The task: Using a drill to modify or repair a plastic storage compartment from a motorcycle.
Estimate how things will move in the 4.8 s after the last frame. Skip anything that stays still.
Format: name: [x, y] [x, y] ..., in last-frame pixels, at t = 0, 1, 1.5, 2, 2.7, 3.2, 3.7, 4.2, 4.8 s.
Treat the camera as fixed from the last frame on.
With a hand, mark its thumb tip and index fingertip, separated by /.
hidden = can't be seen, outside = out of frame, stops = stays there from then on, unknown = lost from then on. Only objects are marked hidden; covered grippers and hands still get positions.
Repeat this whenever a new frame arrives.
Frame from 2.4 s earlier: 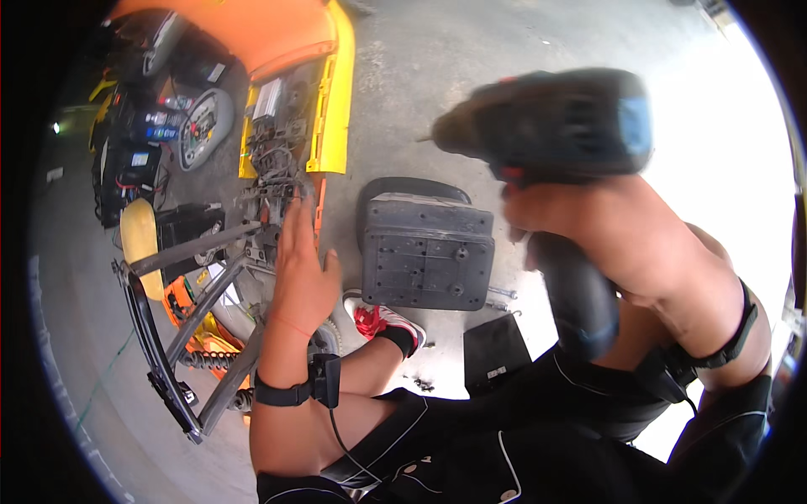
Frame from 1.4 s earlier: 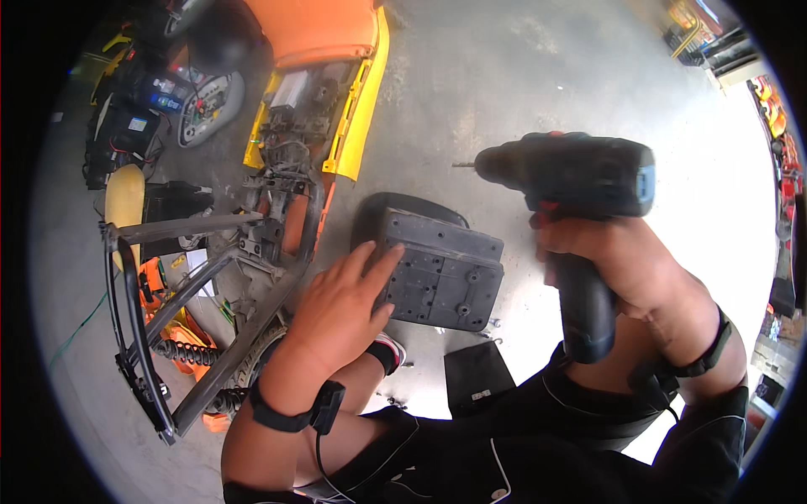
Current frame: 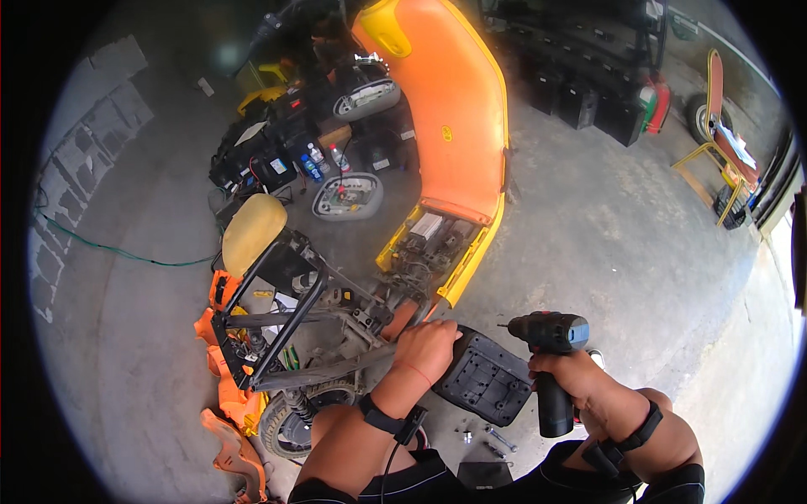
dark cordless drill: [552, 338] [558, 346] [561, 351] [560, 362] [541, 379] [542, 379] [550, 380] [555, 383] [531, 387]
left hand: [460, 334]/[449, 340] [461, 327]/[453, 324] [445, 319]/[451, 305] [458, 377]/[461, 330] [461, 384]/[472, 344] [461, 387]/[474, 345] [459, 389]/[473, 344] [455, 389]/[473, 343] [448, 393]/[471, 338]
right hand: [529, 365]/[530, 353] [536, 374]/[539, 364] [539, 389]/[539, 369] [540, 399]/[538, 382] [529, 410]/[527, 394] [530, 409]/[528, 390] [540, 410]/[537, 393] [541, 414]/[542, 396] [517, 420]/[516, 405]

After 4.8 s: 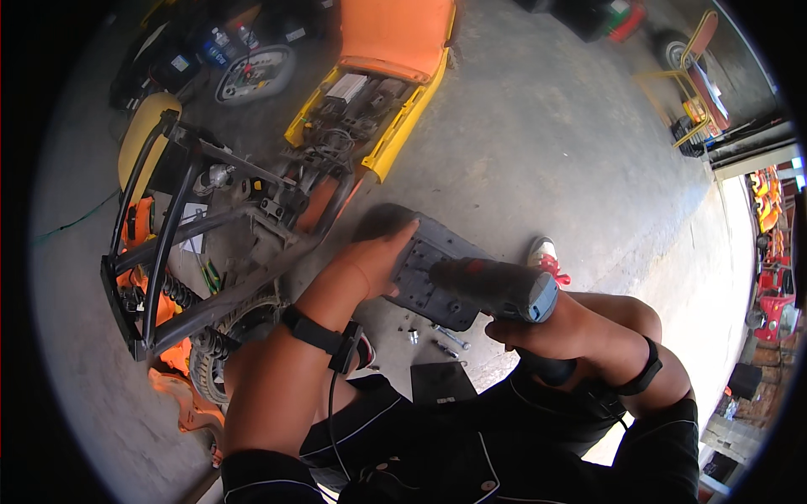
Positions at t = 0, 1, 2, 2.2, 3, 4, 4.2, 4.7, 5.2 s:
dark cordless drill: [502, 289] [499, 288] [496, 288] [496, 286] [490, 285] [492, 283] [489, 282] [481, 284] [483, 284]
right hand: [490, 334]/[483, 311] [488, 323]/[476, 302] stops

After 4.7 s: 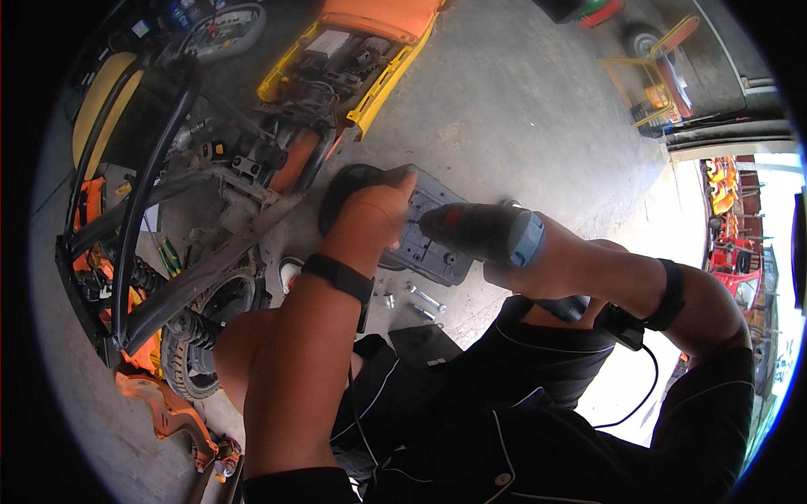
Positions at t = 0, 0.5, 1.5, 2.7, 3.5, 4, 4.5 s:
dark cordless drill: [489, 234] [491, 234] [467, 234] [491, 230] [489, 230] [504, 232] [560, 220]
right hand: [491, 275]/[488, 252] [490, 276]/[484, 250] [465, 267]/[464, 246] [497, 269]/[465, 226] [495, 268]/[463, 226] [502, 273]/[474, 227] [539, 267]/[529, 248]

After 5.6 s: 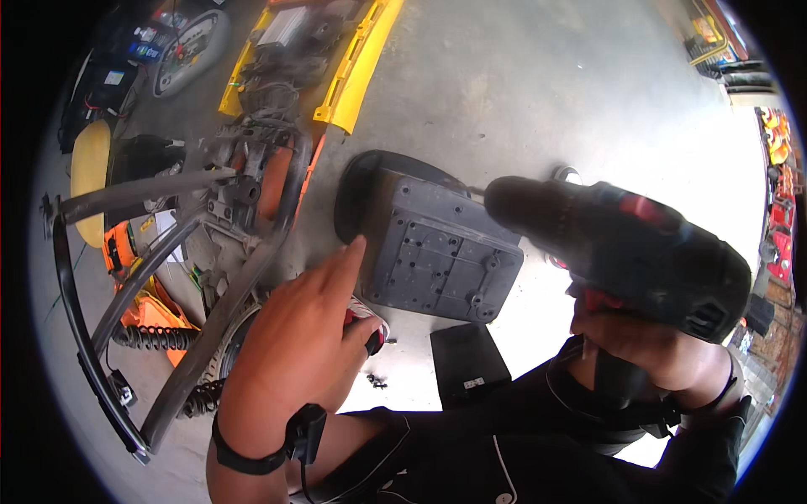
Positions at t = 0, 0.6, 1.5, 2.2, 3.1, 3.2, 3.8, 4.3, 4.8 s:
dark cordless drill: [624, 252] [559, 315] [535, 295] [540, 280] [535, 287] [535, 284] stops
left hand: [367, 330]/[349, 244] [414, 276]/[414, 187] [421, 271]/[414, 176] stops
right hand: [595, 328]/[588, 265] [535, 371]/[529, 338] [526, 349]/[504, 296] [544, 320]/[487, 261] [519, 350]/[505, 295] [520, 349]/[506, 295] [519, 343]/[506, 285] [545, 317]/[493, 253] [541, 330]/[489, 257]

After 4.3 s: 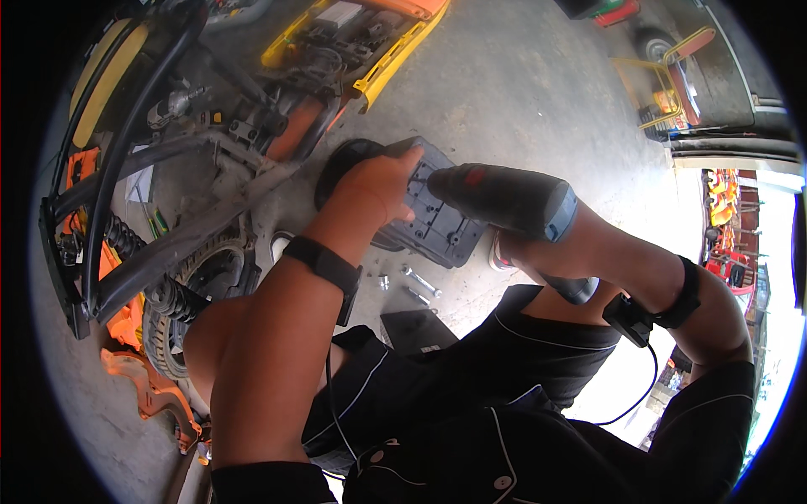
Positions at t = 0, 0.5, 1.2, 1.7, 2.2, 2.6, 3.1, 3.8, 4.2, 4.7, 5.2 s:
dark cordless drill: [509, 200] [510, 201] [492, 201] [490, 192] [502, 197] [482, 193] [498, 198] [492, 194] [509, 200] [562, 217] [551, 231]
right hand: [514, 229]/[479, 186] [513, 237]/[477, 188] [488, 242]/[481, 214] [480, 238]/[472, 208] [490, 244]/[477, 213] [484, 232]/[459, 182] [485, 241]/[471, 205] [482, 241]/[473, 213] [495, 249]/[481, 213] [542, 265]/[535, 244] [530, 272]/[525, 247]

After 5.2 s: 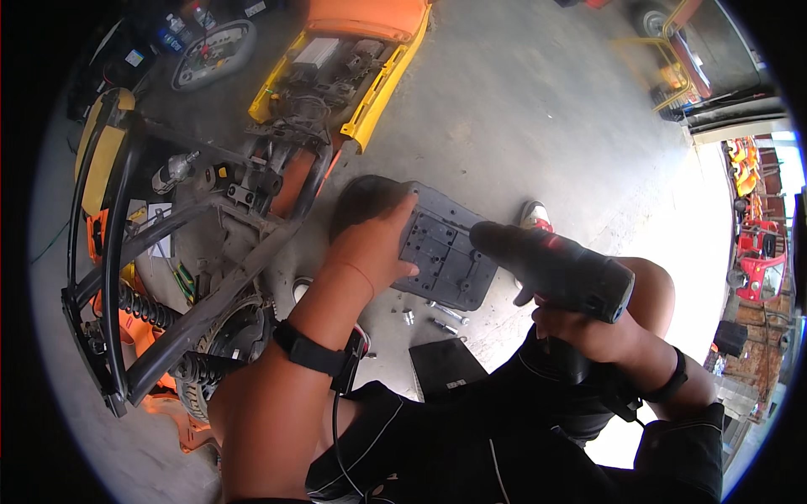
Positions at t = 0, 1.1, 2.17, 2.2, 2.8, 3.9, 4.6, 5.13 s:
dark cordless drill: [560, 271] [532, 271] [533, 252] [536, 251] [526, 251] [525, 240] [528, 239] [522, 241]
left hand: [407, 269]/[408, 192] [411, 263]/[410, 192] [421, 259]/[419, 188] [425, 258]/[423, 188] [411, 262]/[408, 191] stops
right hand: [539, 319]/[532, 292] [517, 318]/[508, 291] [524, 296]/[499, 243] [527, 295]/[502, 242] [522, 295]/[487, 247] [522, 294]/[486, 231] [528, 290]/[488, 234] [510, 292]/[494, 257]

